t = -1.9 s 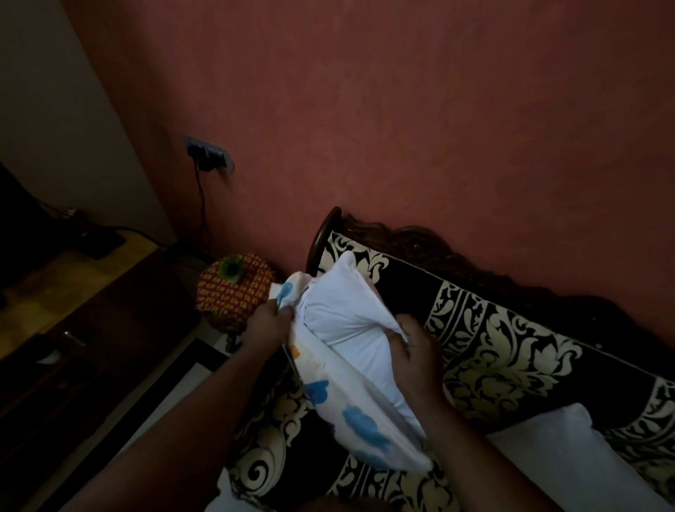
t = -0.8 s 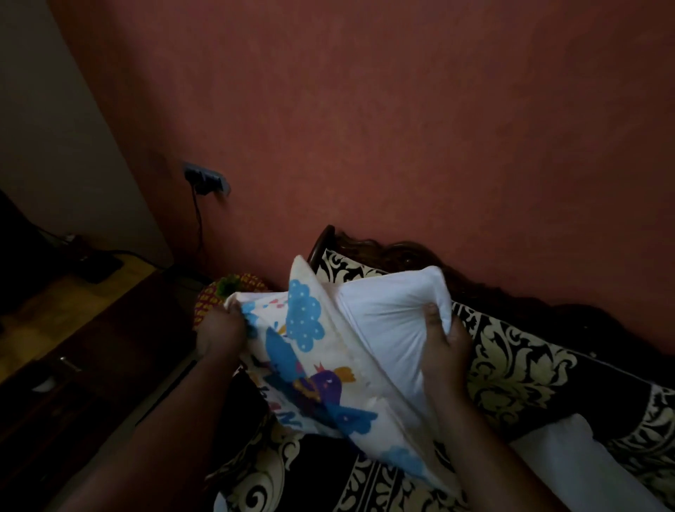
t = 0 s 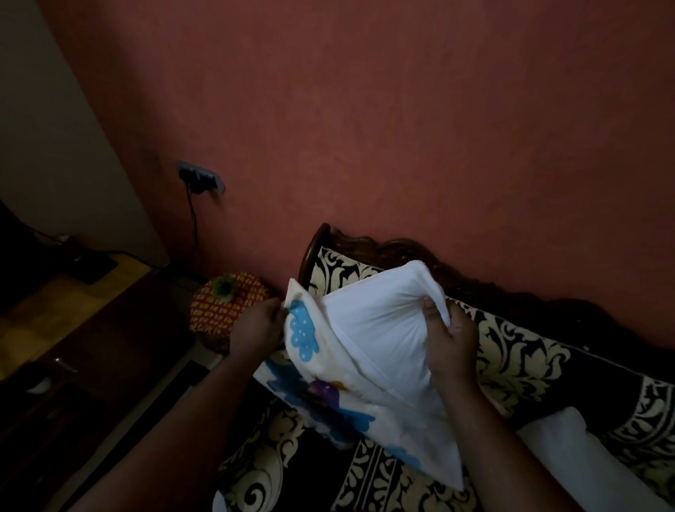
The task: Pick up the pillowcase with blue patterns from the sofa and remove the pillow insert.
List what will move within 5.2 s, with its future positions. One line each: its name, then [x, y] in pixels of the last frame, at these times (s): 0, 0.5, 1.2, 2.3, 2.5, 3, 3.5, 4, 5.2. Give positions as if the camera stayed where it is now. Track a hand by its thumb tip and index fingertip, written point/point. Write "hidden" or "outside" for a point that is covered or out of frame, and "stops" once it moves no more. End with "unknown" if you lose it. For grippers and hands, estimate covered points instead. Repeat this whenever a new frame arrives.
pillowcase with blue patterns: [332, 393] [348, 422] [338, 414] [381, 412] [376, 415] [366, 404] [364, 438] [375, 438] [443, 374]
white pillow insert: [385, 333] [365, 345] [343, 339] [340, 343] [334, 357] [317, 363] [322, 361] [338, 361] [359, 325]
left hand: [283, 308]/[281, 314] [337, 287]/[335, 276] [319, 284]/[320, 286] [351, 322]/[349, 314] [380, 340]/[368, 309] [342, 313]/[329, 326] [366, 313]/[358, 322] [342, 370]/[319, 289] [339, 299]/[331, 285]
right hand: [425, 298]/[420, 305] [398, 295]/[404, 311] [404, 362]/[416, 360] [409, 353]/[410, 332] [399, 353]/[400, 342] [421, 388]/[416, 373] [363, 365]/[388, 304] [383, 331]/[392, 320] [457, 355]/[459, 369]

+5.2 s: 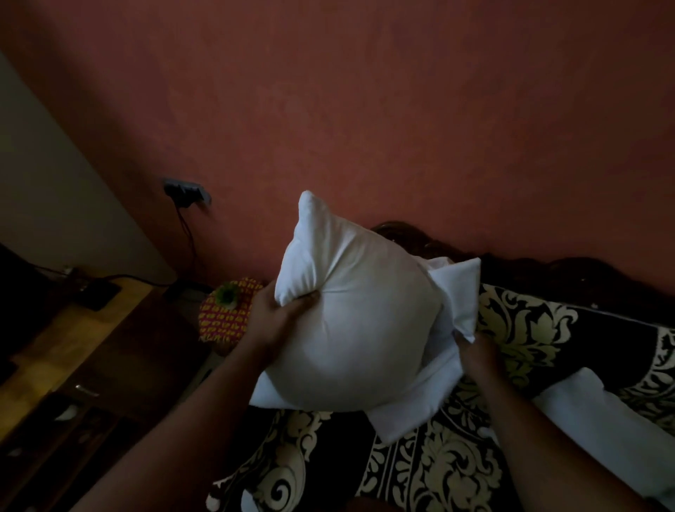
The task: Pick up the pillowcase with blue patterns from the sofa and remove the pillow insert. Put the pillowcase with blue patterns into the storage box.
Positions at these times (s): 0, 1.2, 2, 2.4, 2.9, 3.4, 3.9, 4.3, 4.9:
pillowcase with blue patterns: [443, 354] [443, 390] [525, 503] outside outside outside outside hidden outside
white pillow insert: [348, 317] [352, 341] [351, 358] [351, 358] hidden hidden hidden hidden hidden
left hand: [315, 295]/[306, 282] [364, 315]/[351, 291] [443, 465]/[441, 468] outside outside unknown
right hand: [454, 333]/[459, 346] [454, 352]/[464, 373] outside outside unknown

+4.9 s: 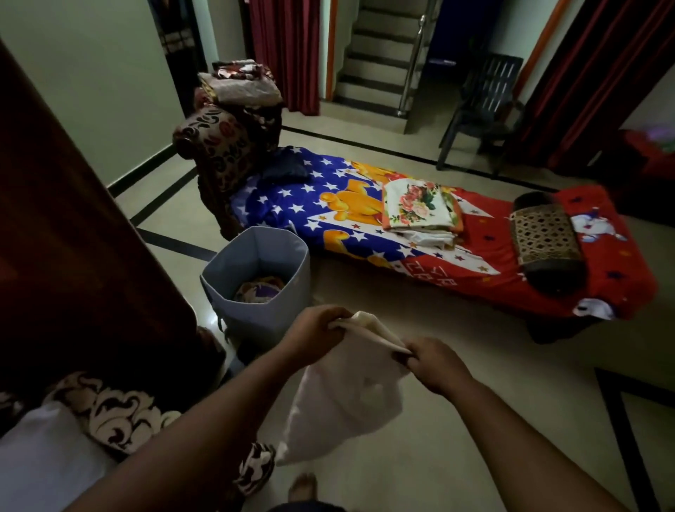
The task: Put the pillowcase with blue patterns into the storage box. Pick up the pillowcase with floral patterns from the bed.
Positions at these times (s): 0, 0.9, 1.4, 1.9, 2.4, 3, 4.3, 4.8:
pillowcase with blue patterns: [343, 385] [291, 273] [268, 257] [276, 293] [276, 293] hidden hidden hidden
floral pillowcase: [417, 204] [417, 204] [417, 204] [417, 204] [417, 204] [417, 204] [423, 193] [457, 170]
left hand: [342, 329]/[350, 317] [275, 199]/[274, 199] [244, 186]/[243, 184] [262, 211]/[254, 220] [339, 179]/[332, 184] [405, 182]/[397, 186] [417, 192]/[413, 195] [484, 161]/[472, 167]
right hand: [397, 357]/[399, 356] [322, 196]/[321, 198] [276, 185]/[274, 185] [277, 203]/[280, 202] [357, 182]/[360, 183] [429, 186]/[433, 187] [423, 198]/[433, 205] [490, 172]/[492, 176]

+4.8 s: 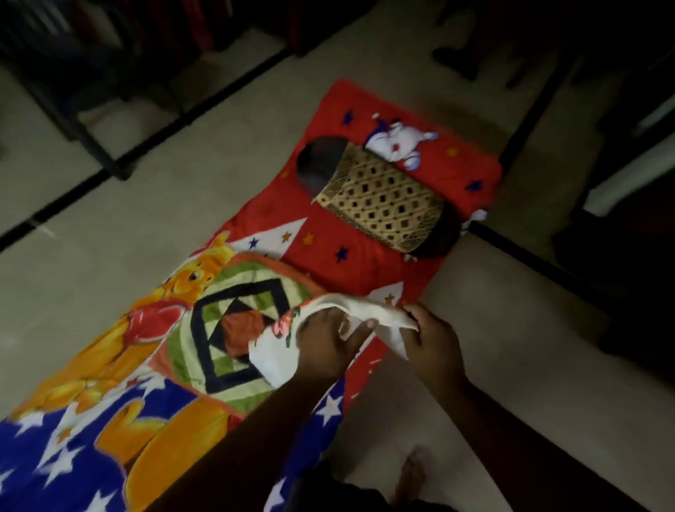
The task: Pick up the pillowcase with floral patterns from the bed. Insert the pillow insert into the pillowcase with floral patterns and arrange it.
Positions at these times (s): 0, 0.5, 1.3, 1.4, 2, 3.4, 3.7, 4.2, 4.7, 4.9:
floral pillowcase: [306, 329] [650, 401] outside outside outside outside outside outside outside outside
left hand: [371, 319]/[350, 331] [660, 318]/[630, 306] outside outside outside outside outside outside outside outside
right hand: [405, 325]/[398, 314] outside outside outside outside outside outside outside outside outside

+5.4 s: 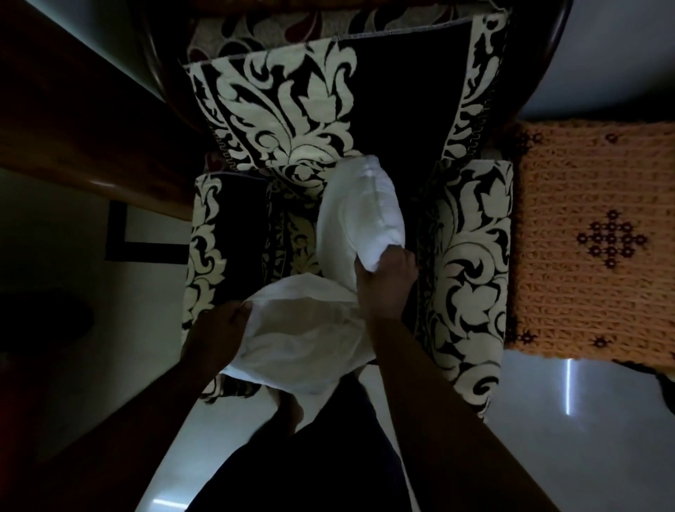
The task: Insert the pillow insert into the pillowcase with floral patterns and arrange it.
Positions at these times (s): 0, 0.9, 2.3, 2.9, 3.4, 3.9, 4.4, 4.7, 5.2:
floral pillowcase: [301, 334] [256, 354] [190, 477] [156, 492] [218, 476] outside outside outside outside
white pillow insert: [359, 222] [320, 253] outside outside outside outside outside outside outside
left hand: [245, 304]/[244, 308] [205, 338]/[212, 344] outside/[39, 399] outside [77, 430]/[108, 385] [83, 486]/[130, 437] outside outside outside
right hand: [358, 259]/[378, 258] [325, 289]/[335, 237] outside outside outside outside outside outside outside

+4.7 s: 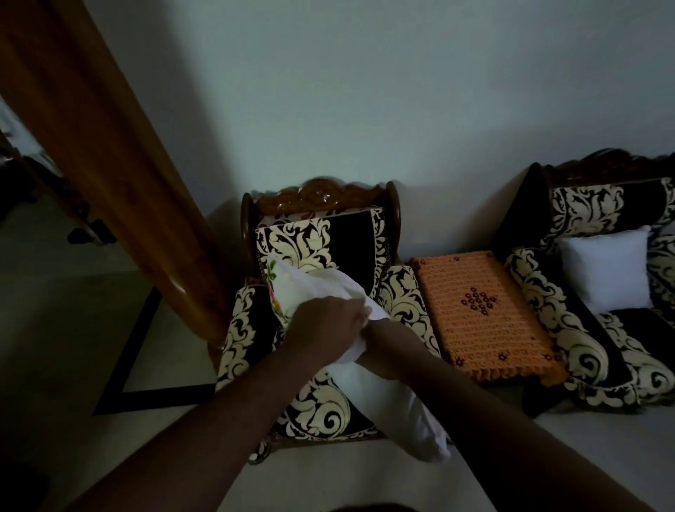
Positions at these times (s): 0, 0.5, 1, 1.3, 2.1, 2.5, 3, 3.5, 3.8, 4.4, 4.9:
floral pillowcase: [304, 290] [307, 300] [387, 271] [386, 284] [378, 277] [324, 283] [291, 266] [294, 349] [284, 301] [287, 293] [265, 274]
white pillow insert: [385, 391] [372, 405] [403, 384] [397, 390] [386, 366] [362, 364] [377, 332] [385, 343] [383, 333] [385, 340] [380, 313]
left hand: [365, 304]/[364, 303] [393, 310]/[399, 309] [370, 311]/[363, 300] [398, 324]/[394, 298] [331, 318]/[318, 322] [343, 313]/[322, 302] [326, 259]/[306, 252] [311, 275]/[311, 274] [308, 259]/[316, 260] [309, 255]/[303, 269] [320, 256]/[313, 278]
right hand: [353, 343]/[357, 332] [359, 346]/[359, 340] [422, 318]/[427, 283] [427, 304]/[426, 295] [444, 323]/[452, 326] [375, 367]/[380, 323] [401, 331]/[422, 303] [433, 325]/[458, 297] [409, 332]/[431, 304] [416, 323]/[426, 293] [441, 301]/[506, 256]

